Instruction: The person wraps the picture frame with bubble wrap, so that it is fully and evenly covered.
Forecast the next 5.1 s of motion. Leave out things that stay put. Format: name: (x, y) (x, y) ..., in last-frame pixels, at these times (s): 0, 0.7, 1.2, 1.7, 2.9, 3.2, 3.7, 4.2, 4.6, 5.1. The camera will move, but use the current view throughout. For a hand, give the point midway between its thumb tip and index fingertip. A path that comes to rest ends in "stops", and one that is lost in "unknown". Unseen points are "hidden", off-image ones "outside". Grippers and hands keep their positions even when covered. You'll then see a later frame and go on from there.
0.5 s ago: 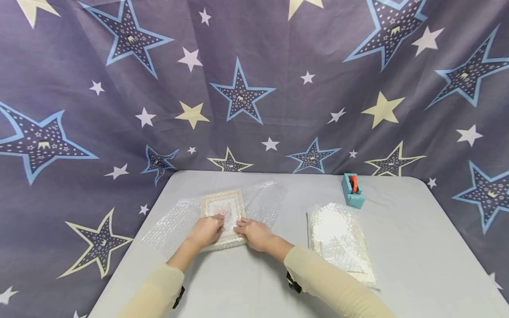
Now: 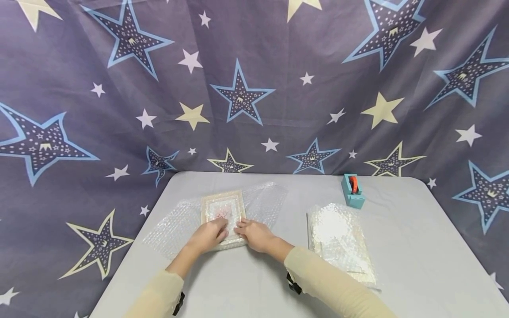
clear bubble wrap sheet: (220, 219) (219, 219) (219, 218) (219, 218) (218, 218) (216, 219) (208, 220) (204, 222) (205, 221) (208, 221)
right hand: (233, 231) (233, 230) (247, 210) (277, 191) (268, 203) (264, 198) (239, 197) (222, 213) (221, 220) (226, 225)

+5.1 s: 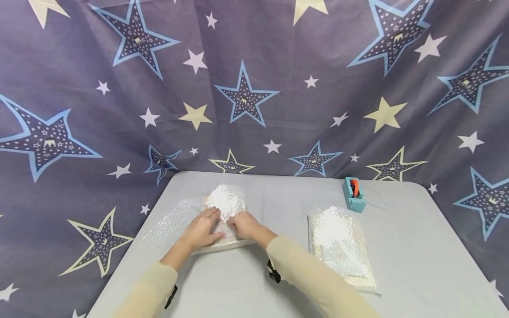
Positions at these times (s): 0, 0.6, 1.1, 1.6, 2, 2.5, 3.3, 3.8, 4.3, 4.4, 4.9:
left hand: (218, 223) (219, 224) (219, 223) (219, 224) (218, 224) (217, 224) (210, 216) (157, 225) (148, 232) (150, 232) (165, 213)
right hand: (226, 225) (228, 224) (237, 219) (235, 221) (232, 222) (227, 222) stops

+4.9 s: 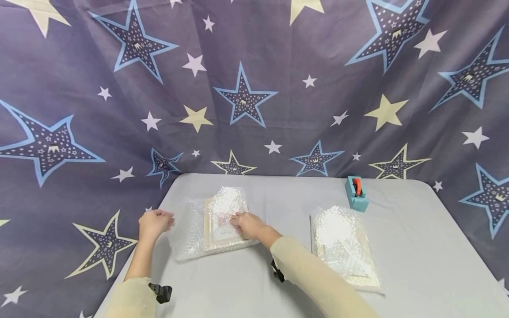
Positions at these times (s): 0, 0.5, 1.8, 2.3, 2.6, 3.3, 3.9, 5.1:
clear bubble wrap sheet: (213, 224) (223, 221) stops
left hand: (167, 215) (199, 199) (223, 207) (223, 208) (224, 208) (218, 219) (219, 224) (224, 220)
right hand: (229, 224) (229, 224) (236, 215) (234, 226) stops

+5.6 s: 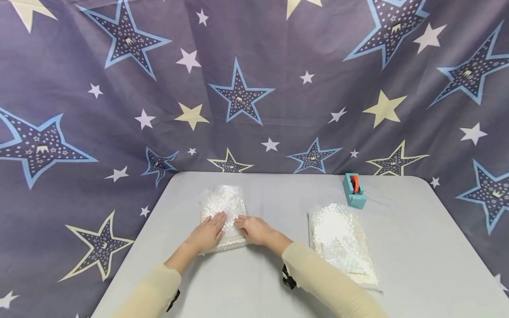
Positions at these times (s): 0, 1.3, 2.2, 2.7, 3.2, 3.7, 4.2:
right hand: (233, 226) (323, 198) (355, 191) (353, 194) stops

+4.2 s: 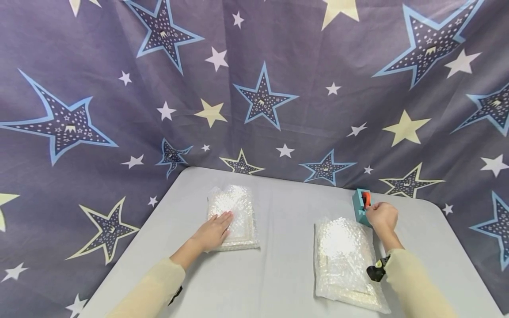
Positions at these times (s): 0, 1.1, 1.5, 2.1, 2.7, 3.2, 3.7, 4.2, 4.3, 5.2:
strip of clear tape: hidden hidden hidden (370, 206) (375, 206) (375, 211) (374, 214) stops
right hand: (364, 212) (361, 207) (361, 206) (363, 205) (372, 207) (374, 211) (371, 212) (368, 220) stops

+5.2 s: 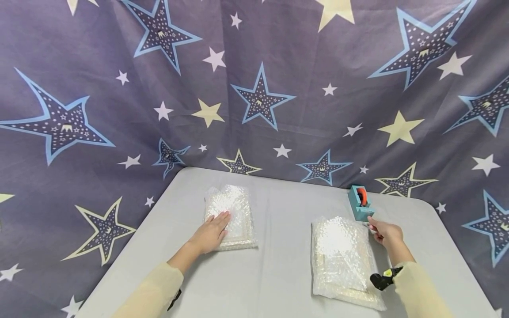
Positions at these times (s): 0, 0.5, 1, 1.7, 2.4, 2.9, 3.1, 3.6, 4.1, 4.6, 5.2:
strip of clear tape: (368, 216) (368, 216) (367, 216) (367, 217) (367, 217) (368, 222) (368, 224) (370, 221) (356, 212) (327, 205) (283, 200)

